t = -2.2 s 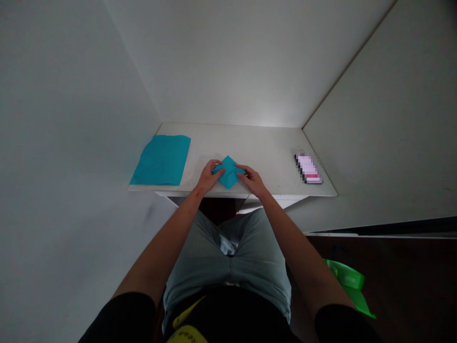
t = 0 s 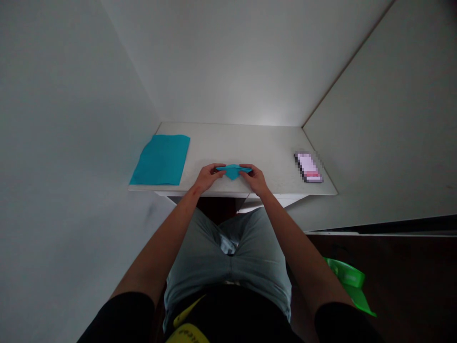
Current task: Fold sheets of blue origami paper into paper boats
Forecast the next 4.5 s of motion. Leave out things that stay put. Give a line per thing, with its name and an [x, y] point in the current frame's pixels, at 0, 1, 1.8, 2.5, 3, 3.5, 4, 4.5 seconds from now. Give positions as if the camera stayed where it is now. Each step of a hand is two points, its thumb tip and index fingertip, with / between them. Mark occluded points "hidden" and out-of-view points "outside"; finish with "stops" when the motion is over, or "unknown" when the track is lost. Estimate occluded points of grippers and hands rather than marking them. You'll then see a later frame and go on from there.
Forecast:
left hand: [227, 171]/[225, 166] [230, 174]/[228, 177] [226, 166]/[224, 167] [225, 165]/[224, 166] stops
right hand: [239, 172]/[239, 166] [249, 162]/[251, 158] [246, 164]/[249, 164] [246, 165]/[247, 165] [244, 169]/[247, 165] stops

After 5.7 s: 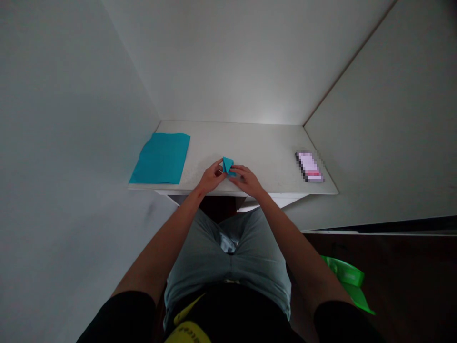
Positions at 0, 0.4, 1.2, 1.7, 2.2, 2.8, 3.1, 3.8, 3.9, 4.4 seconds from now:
blue origami paper boat: [228, 167] [230, 168] [230, 176] [232, 179] [232, 167] [230, 169] [231, 167] [230, 171] [230, 173] [223, 172]
left hand: [228, 173]/[224, 158] [227, 174]/[226, 166] [228, 169]/[228, 164] [230, 169]/[227, 172] [213, 157]/[212, 162] [228, 170]/[224, 173] [225, 164]/[222, 170] [213, 157]/[210, 167] [215, 157]/[213, 166] [208, 155]/[209, 164]
right hand: [230, 178]/[228, 171] [233, 174]/[232, 165] [234, 173]/[235, 165] [234, 170]/[238, 174] [248, 162]/[250, 165] [241, 168]/[243, 167] [237, 169]/[238, 175] [255, 160]/[244, 160] [250, 162]/[242, 163] [233, 177]/[238, 181]

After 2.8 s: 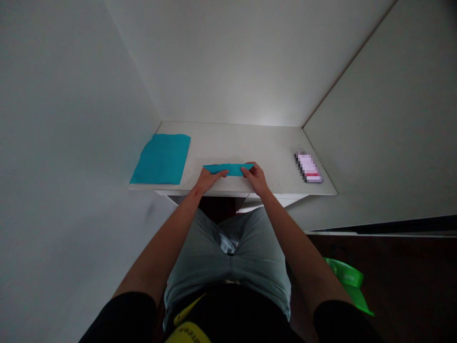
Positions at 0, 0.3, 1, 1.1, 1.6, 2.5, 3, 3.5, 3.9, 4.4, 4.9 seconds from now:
blue origami paper boat: [231, 170] [231, 168] [230, 171] [230, 173] [223, 173] [287, 143] [290, 147] stops
stack of blue origami paper: [163, 159] [163, 159] [163, 159] [163, 159] [163, 159] [163, 159] [163, 159] [163, 159] [163, 159] [171, 166] [174, 167]
left hand: [228, 171]/[224, 174] [225, 165]/[222, 170] [213, 157]/[210, 167] [215, 158]/[213, 167] [208, 156]/[210, 165] [214, 162]/[216, 165] [219, 164]/[219, 166] [208, 168]/[208, 164] [180, 180]/[176, 171] [186, 191]/[186, 182] [182, 196]/[184, 181]
right hand: [241, 169]/[243, 168] [237, 170]/[238, 176] [254, 161]/[244, 161] [250, 163]/[242, 164] [233, 178]/[238, 181] [293, 154]/[291, 153] [257, 163]/[256, 161] [241, 169]/[241, 166] stops

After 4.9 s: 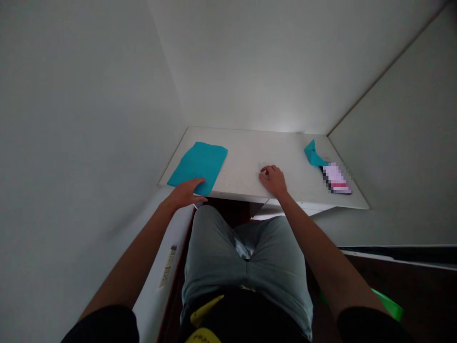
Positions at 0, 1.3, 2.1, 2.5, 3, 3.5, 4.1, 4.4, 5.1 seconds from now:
blue origami paper sheet: [200, 168] [221, 149] [244, 174] [242, 179] [243, 181] [248, 175] [247, 169] stops
left hand: [204, 196]/[206, 182] [210, 127]/[211, 128] [220, 171]/[214, 168] [224, 172]/[225, 171] [226, 182]/[230, 174] [228, 174]/[229, 175] [231, 173]/[224, 162] [233, 176]/[234, 166] [238, 179]/[237, 168]
right hand: [261, 174]/[260, 172] [260, 171]/[261, 168] [257, 172]/[259, 166] [261, 173]/[253, 171] [261, 173]/[254, 173] [276, 162]/[264, 170] [269, 166]/[270, 160] [264, 174]/[259, 167] [250, 170]/[246, 161]

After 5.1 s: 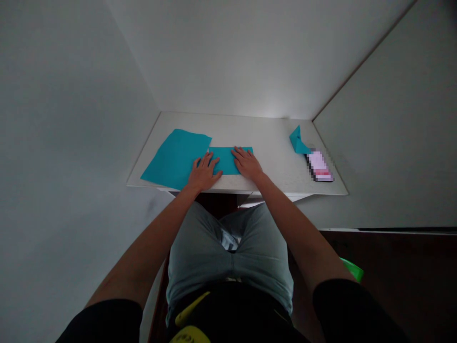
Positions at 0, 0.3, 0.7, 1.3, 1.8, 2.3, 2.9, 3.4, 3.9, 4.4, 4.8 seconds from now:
blue origami paper sheet: [228, 160] [234, 163] [235, 166] [231, 162] [238, 167] [235, 169] [230, 172] stops
left hand: [220, 171]/[220, 159] [218, 170]/[222, 162] [223, 174]/[224, 167] [224, 175]/[224, 165] [227, 189]/[231, 171] [225, 178]/[224, 171] [225, 177]/[223, 172] [228, 185]/[227, 171] [220, 177]/[229, 172] [224, 178]/[229, 173] [221, 174]/[227, 172]
right hand: [234, 160]/[229, 151] [240, 173]/[240, 160] [242, 186]/[238, 178] [239, 174]/[234, 168] [245, 174]/[244, 171] [240, 175]/[239, 167] [234, 189]/[230, 177] [234, 184]/[232, 174] [237, 178]/[234, 170] [236, 180]/[234, 172] [234, 181]/[234, 172]

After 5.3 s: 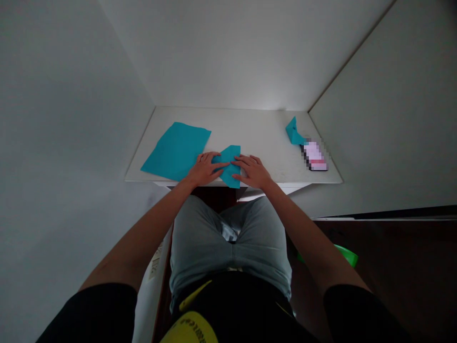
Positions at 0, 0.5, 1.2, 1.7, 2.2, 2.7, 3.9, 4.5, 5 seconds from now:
blue origami paper sheet: [230, 166] [229, 165] [228, 164] [228, 163] [228, 165] [227, 164] [226, 163] [228, 164] [222, 155]
left hand: [222, 170]/[228, 165] [225, 175]/[226, 163] [224, 179]/[225, 163] [222, 174]/[226, 163] [221, 167]/[225, 163] [217, 164]/[220, 159] [220, 165]/[214, 157] [218, 166]/[214, 157] [210, 155]/[206, 154]
right hand: [232, 176]/[231, 163] [232, 176]/[232, 162] [232, 175]/[235, 161] [232, 174]/[236, 163] [242, 161]/[239, 160] [244, 163]/[238, 159] [241, 164]/[241, 159] [241, 164]/[241, 159] [242, 164]/[245, 152]

